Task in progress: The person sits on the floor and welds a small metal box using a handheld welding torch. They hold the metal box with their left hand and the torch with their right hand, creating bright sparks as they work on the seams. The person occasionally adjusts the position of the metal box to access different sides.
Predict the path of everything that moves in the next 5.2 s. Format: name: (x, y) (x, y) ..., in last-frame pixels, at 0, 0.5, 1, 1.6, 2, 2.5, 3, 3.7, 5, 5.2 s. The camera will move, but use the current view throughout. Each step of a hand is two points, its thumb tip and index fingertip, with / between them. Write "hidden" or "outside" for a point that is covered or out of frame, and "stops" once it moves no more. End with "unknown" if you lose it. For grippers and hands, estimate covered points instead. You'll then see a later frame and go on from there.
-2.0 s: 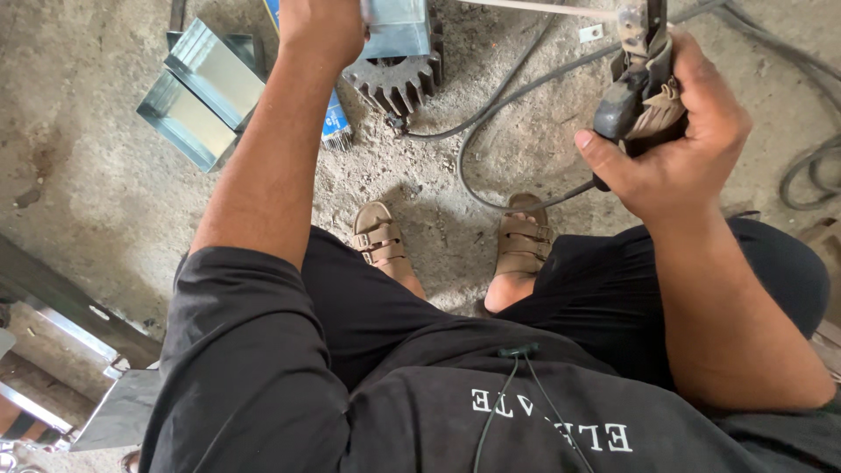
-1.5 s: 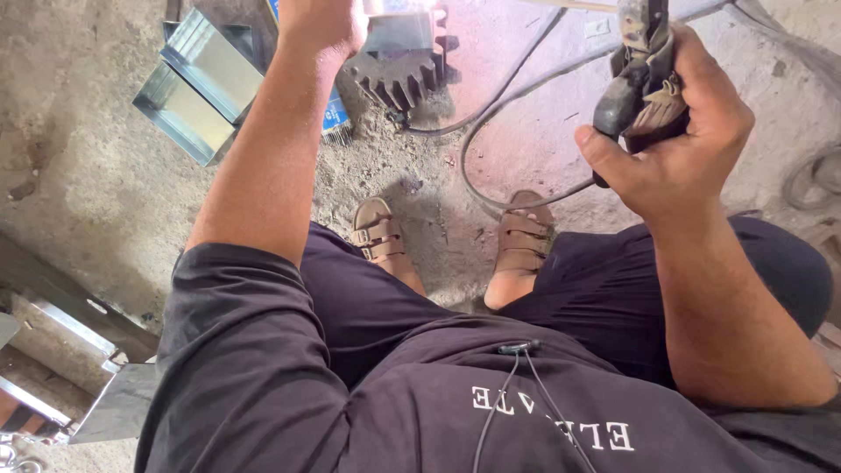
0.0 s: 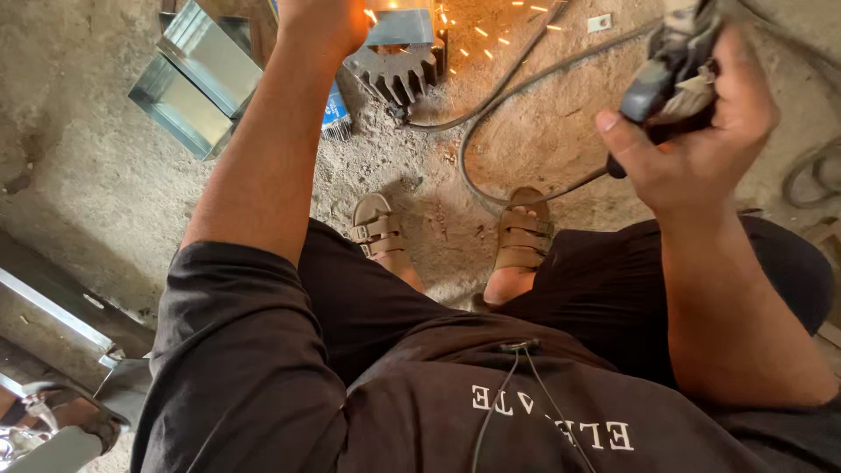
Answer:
welding electrode holder with rod: (670, 74) (699, 51) (715, 51) (713, 45) (714, 36) (723, 39) (705, 46) (655, 74) (649, 77) (647, 75)
small sheet-metal box: hidden (397, 41) outside outside outside outside outside hidden hidden hidden
small sheet-metal box: (210, 56) (210, 56) (210, 56) (210, 56) (210, 50) (396, 42) (386, 22) (383, 13) stops
right hand: (607, 116)/(666, 34) (628, 95)/(684, 46) (642, 91)/(698, 46) (659, 93)/(703, 73) (640, 89)/(702, 30) (652, 82)/(709, 31) (636, 99)/(698, 37) (598, 128)/(667, 41) (596, 130)/(659, 43) (596, 125)/(657, 41)

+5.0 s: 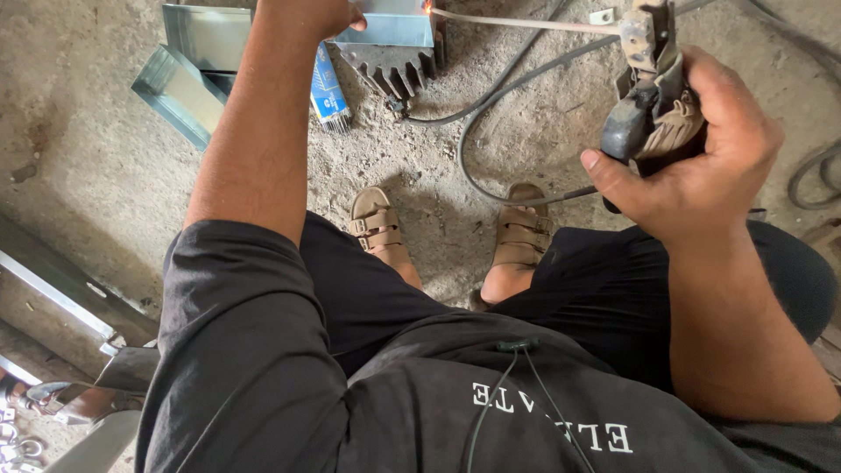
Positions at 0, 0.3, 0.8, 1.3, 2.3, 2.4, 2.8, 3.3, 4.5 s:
welding electrode holder with rod: (647, 102) (644, 101) (649, 102) (686, 89) (647, 101) (647, 101) (648, 94) (675, 91) (692, 76)
right hand: (592, 152)/(657, 70) (592, 148)/(655, 67) (595, 151)/(653, 68) (619, 145)/(695, 49) (585, 141)/(653, 60) (587, 141)/(654, 59) (590, 136)/(656, 58) (604, 133)/(681, 45) (625, 128)/(694, 40)

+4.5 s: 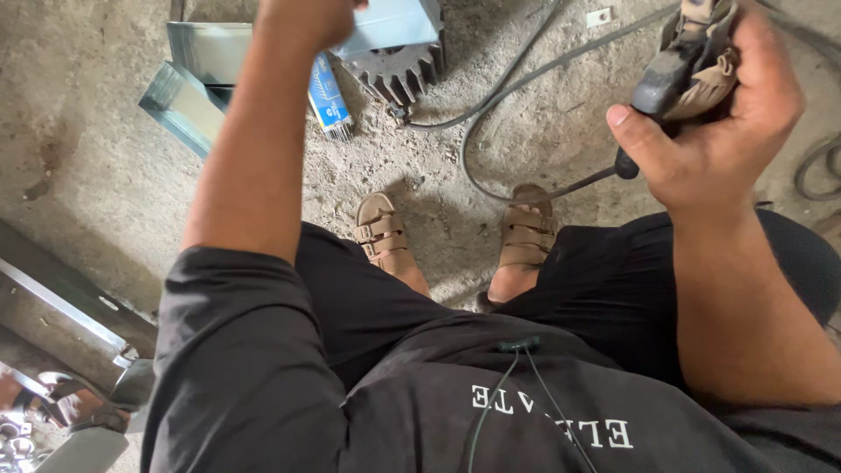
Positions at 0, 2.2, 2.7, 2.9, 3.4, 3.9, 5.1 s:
welding electrode holder with rod: (681, 63) (641, 91) (671, 78) (681, 75) (653, 73) (609, 75) (630, 68)
right hand: (619, 116)/(681, 29) (589, 132)/(635, 60) (611, 127)/(669, 42) (616, 123)/(677, 37) (597, 117)/(645, 40) (559, 110)/(615, 39) (576, 106)/(638, 10)

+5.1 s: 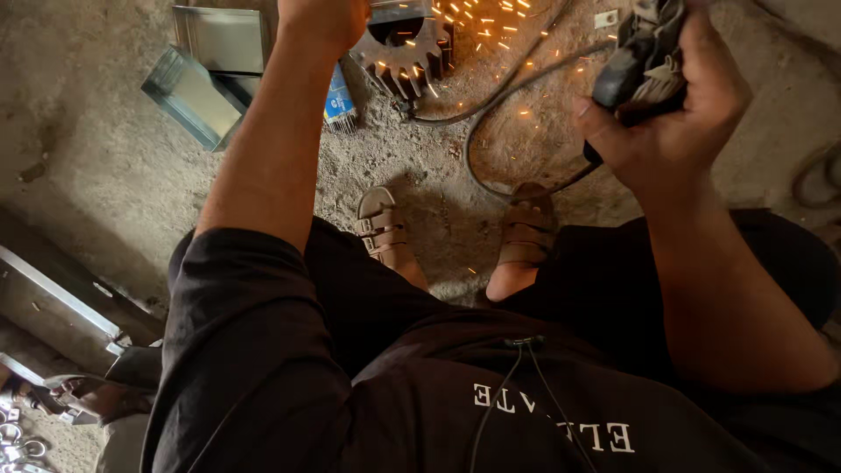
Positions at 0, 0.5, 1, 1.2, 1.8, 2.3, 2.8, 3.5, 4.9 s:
welding electrode holder with rod: (637, 63) (653, 46) (695, 32) (706, 34) (701, 33) (692, 47) (701, 33) (605, 36) (597, 52)
small sheet-metal box: (192, 97) (192, 97) (192, 97) (192, 97) (192, 97) (244, 28) (391, 25) (377, 47) (379, 20)
left hand: (360, 1)/(351, 12) (355, 35)/outside outside (289, 29)/(274, 12) (278, 118)/(239, 114) (268, 33)/(256, 5) (375, 58)/(372, 36) (348, 66)/(349, 39) (357, 29)/(326, 10)
right hand: (580, 102)/(646, 2) (590, 89)/outside (629, 81)/(690, 20) (634, 79)/(697, 24) (635, 93)/(681, 69) (631, 92)/(683, 48) (632, 83)/(688, 15) (556, 80)/(599, 28) (553, 102)/(608, 23)

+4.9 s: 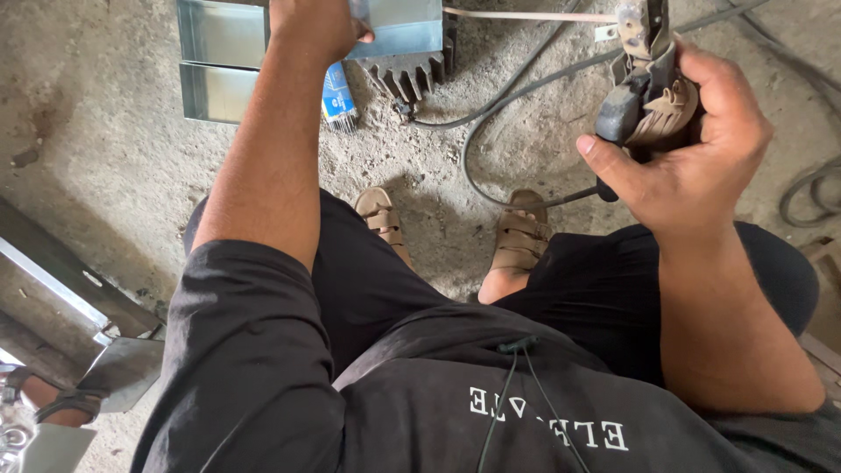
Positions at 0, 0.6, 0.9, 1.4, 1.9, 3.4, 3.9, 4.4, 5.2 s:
welding electrode holder with rod: (640, 92) (653, 89) (646, 94) (643, 92) (700, 53) (609, 98) (622, 93) (637, 100) (643, 91)
small sheet-metal box: (397, 25) (401, 25) (402, 25) (402, 26) (396, 25) hidden hidden (375, 9) (406, 35)
right hand: (587, 137)/(655, 64) (606, 138)/(670, 62) (596, 141)/(661, 70) (591, 142)/(660, 69) (660, 77)/(679, 43) (570, 133)/(629, 55) (578, 135)/(639, 54) (585, 143)/(655, 57) (593, 138)/(666, 55)

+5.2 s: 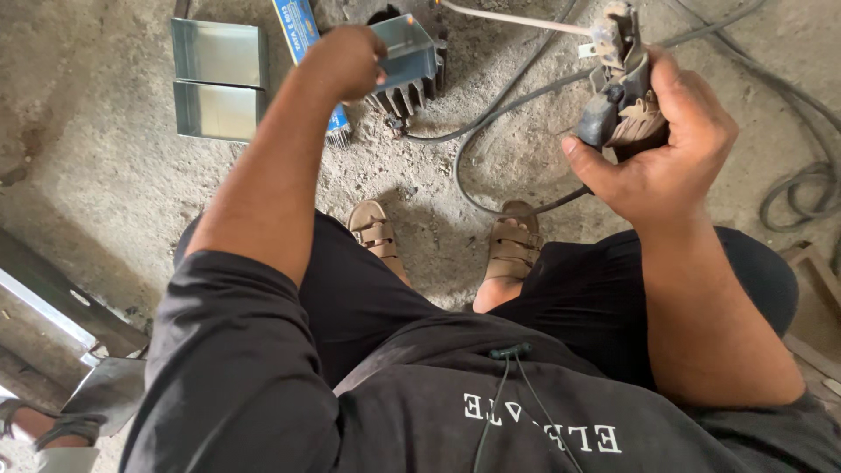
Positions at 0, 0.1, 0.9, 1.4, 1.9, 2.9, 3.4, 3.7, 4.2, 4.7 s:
welding electrode holder with rod: (615, 95) (622, 93) (624, 90) (609, 98) (610, 97) (627, 94) (633, 96) (642, 96) (629, 102) (624, 104)
small sheet-metal box: (398, 53) (390, 42) (407, 30) (408, 34) (411, 34) (406, 44) (386, 37) (363, 55) (400, 39) (397, 36)
left hand: (383, 69)/(383, 48) (368, 49)/(371, 33) (368, 39)/(374, 17) (377, 32)/(373, 18) (378, 29)/(369, 21) (359, 53)/(373, 46) (354, 56)/(336, 72) (342, 24)/(339, 24) (391, 46)/(388, 15) (368, 41)/(354, 31)

